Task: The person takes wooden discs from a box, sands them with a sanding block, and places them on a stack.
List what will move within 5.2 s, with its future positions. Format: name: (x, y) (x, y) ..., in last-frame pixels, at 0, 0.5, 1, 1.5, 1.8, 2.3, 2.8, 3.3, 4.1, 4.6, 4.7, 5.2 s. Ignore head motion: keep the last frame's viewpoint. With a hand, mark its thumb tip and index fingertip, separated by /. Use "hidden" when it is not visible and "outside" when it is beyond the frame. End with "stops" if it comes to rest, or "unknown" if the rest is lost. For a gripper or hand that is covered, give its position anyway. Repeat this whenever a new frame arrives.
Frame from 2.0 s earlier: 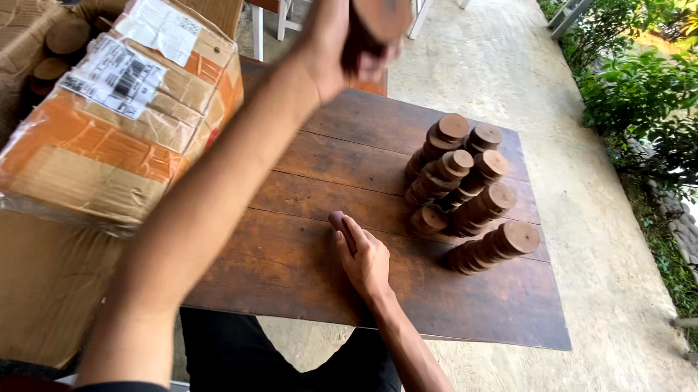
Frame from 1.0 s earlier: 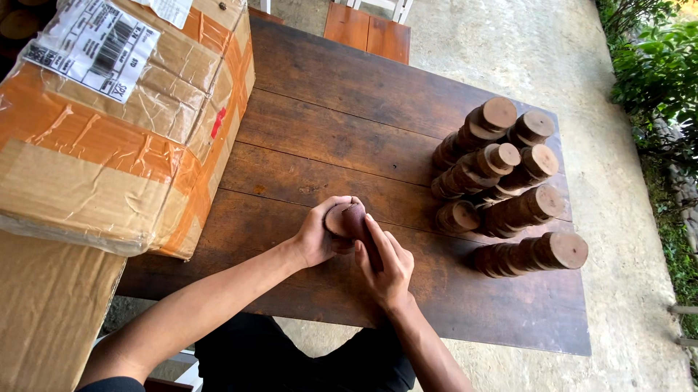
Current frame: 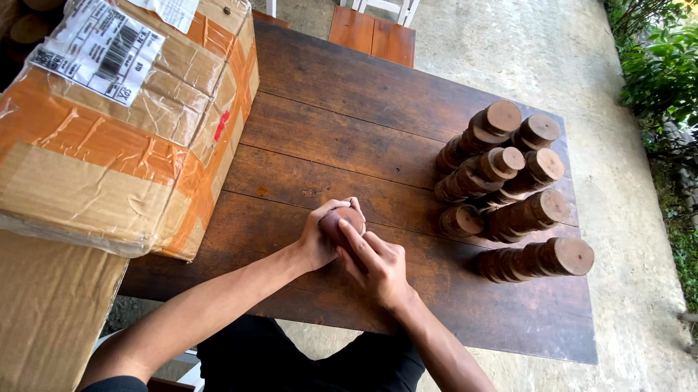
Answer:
dark reddish sanding block: (344, 238) (341, 237) (344, 235) (341, 236) (348, 231) (337, 241) (338, 239) (344, 236) (361, 224) (354, 231) (359, 226) (360, 226)
right hand: (339, 248)/(338, 224) (339, 244)/(337, 222) (345, 247)/(343, 224) (339, 245)/(337, 223) (347, 239)/(347, 217) (334, 251)/(330, 228) (337, 250)/(333, 229) (344, 249)/(341, 226) (360, 232)/(361, 208) (352, 242)/(351, 217) (360, 234)/(359, 210) (360, 234)/(361, 211)

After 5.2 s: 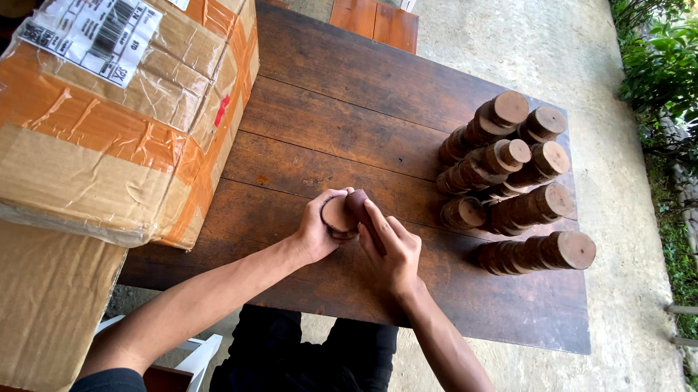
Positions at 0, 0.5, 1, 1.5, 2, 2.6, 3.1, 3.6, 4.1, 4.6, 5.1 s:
dark reddish sanding block: (364, 218) (367, 216) (371, 218) (347, 237) (347, 237) (361, 224) (363, 225) (367, 223) (369, 223) (368, 221) (364, 220)
right hand: (364, 225)/(365, 202) (368, 222)/(368, 201) (370, 224)/(371, 203) (347, 248)/(343, 227) (347, 248)/(344, 227) (361, 231)/(360, 207) (362, 233)/(362, 210) (365, 228)/(365, 206) (368, 229)/(369, 207) (366, 226)/(368, 203) (361, 228)/(365, 203)

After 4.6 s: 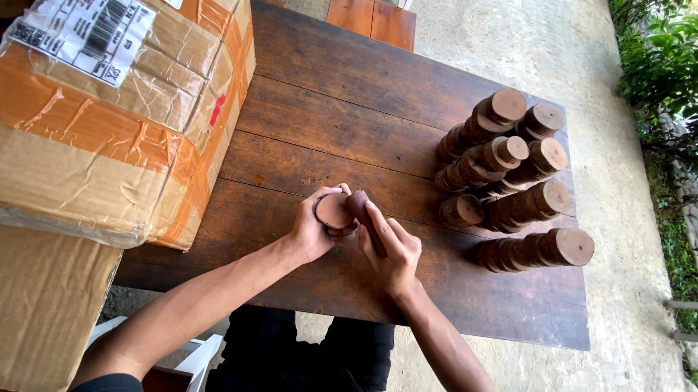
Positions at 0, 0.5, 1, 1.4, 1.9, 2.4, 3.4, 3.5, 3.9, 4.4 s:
dark reddish sanding block: (365, 219) (361, 218) (358, 219) (360, 215) (361, 214) (358, 214) (354, 213) (348, 216) (357, 209) (351, 214)
left hand: (338, 188)/(346, 199) (338, 189)/(347, 199) (339, 190)/(345, 199) (340, 191)/(345, 202) (339, 190)/(344, 204) (340, 193)/(342, 204) (340, 193)/(336, 211) (340, 194)/(337, 214) (340, 193)/(343, 206) (344, 192)/(338, 213)
right hand: (363, 224)/(365, 201) (359, 226)/(362, 201) (356, 227)/(359, 203) (358, 221)/(360, 195) (359, 220)/(361, 196) (357, 221)/(358, 197) (355, 221)/(356, 197) (348, 225)/(348, 202) (356, 216)/(358, 193) (352, 221)/(353, 198)

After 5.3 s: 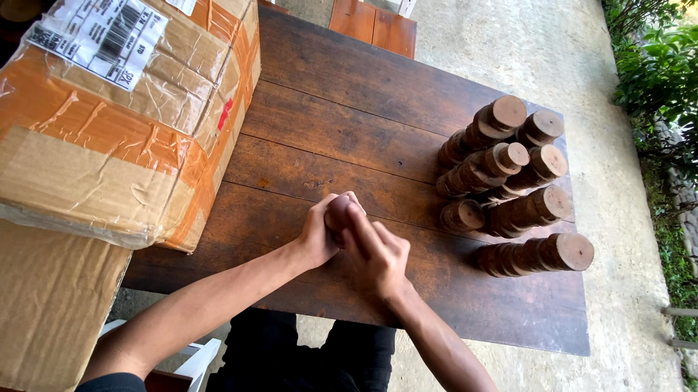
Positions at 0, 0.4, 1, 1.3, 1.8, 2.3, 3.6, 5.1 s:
dark reddish sanding block: (348, 222) (340, 232) (357, 214) (339, 233) (340, 235) (342, 236) (346, 236) (348, 238)
right hand: (348, 231)/(350, 207) (337, 241)/(335, 219) (357, 222)/(358, 200) (334, 245)/(331, 222) (336, 248)/(335, 225) (340, 247)/(340, 226) (347, 250)/(344, 228) (349, 251)/(347, 230)

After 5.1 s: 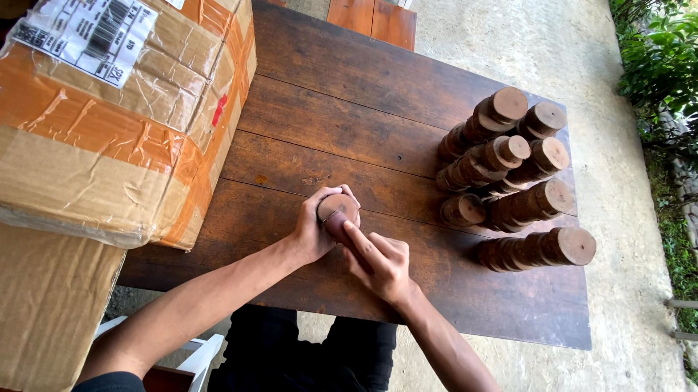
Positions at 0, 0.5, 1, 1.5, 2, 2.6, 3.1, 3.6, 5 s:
round wooden disc: (337, 209) (338, 208) (343, 186) (474, 204) (480, 208) (480, 209) (474, 206) stops
dark reddish sanding block: (346, 235) (349, 229) (383, 214) (372, 205) (361, 203) (358, 203) (342, 207) (337, 218) (341, 213)
left hand: (343, 189)/(355, 201) (338, 187)/(355, 201) (344, 178)/(343, 168) (492, 229)/(481, 209) (486, 236)/(484, 212) (481, 231)/(485, 211) (390, 267)/(391, 247) unknown
right hand: (348, 248)/(345, 227) (351, 242)/(350, 219) (378, 221)/(385, 199) (373, 221)/(375, 197) (375, 218)/(380, 196) (361, 223)/(366, 200) (355, 218)/(347, 202) (334, 225)/(339, 205) (338, 219)/(343, 199)

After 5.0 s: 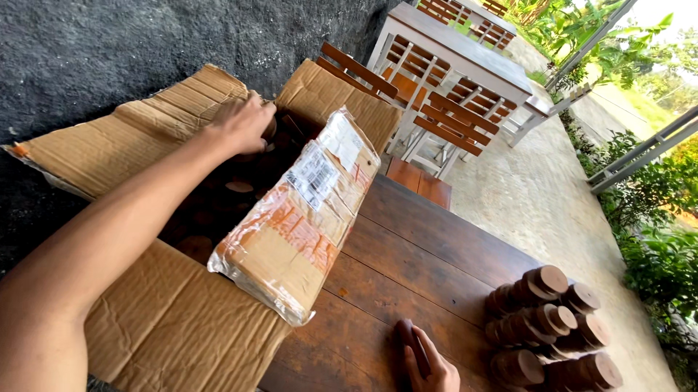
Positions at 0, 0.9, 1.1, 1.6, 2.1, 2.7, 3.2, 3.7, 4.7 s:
dark reddish sanding block: (411, 343) (420, 352) (424, 352) (428, 362) (468, 351) (448, 360) (439, 354) (433, 357) (424, 357)
oval wooden disc: (267, 127) (563, 194) (574, 249) (434, 325) (418, 340) (419, 351) stops
left hand: (257, 142)/(260, 120) (580, 213)/(563, 184) (587, 258)/(569, 245) (425, 288)/(453, 332) (414, 311)/(437, 347) (430, 329)/(430, 351) (426, 326)/(435, 347) stops
right hand: (407, 349)/(415, 330) (418, 363)/(422, 340) (422, 362)/(425, 339) (416, 361)/(424, 345) (464, 362)/(475, 341) (441, 372)/(449, 347) (437, 370)/(440, 346) (435, 373)/(436, 349) (429, 374)/(427, 350)

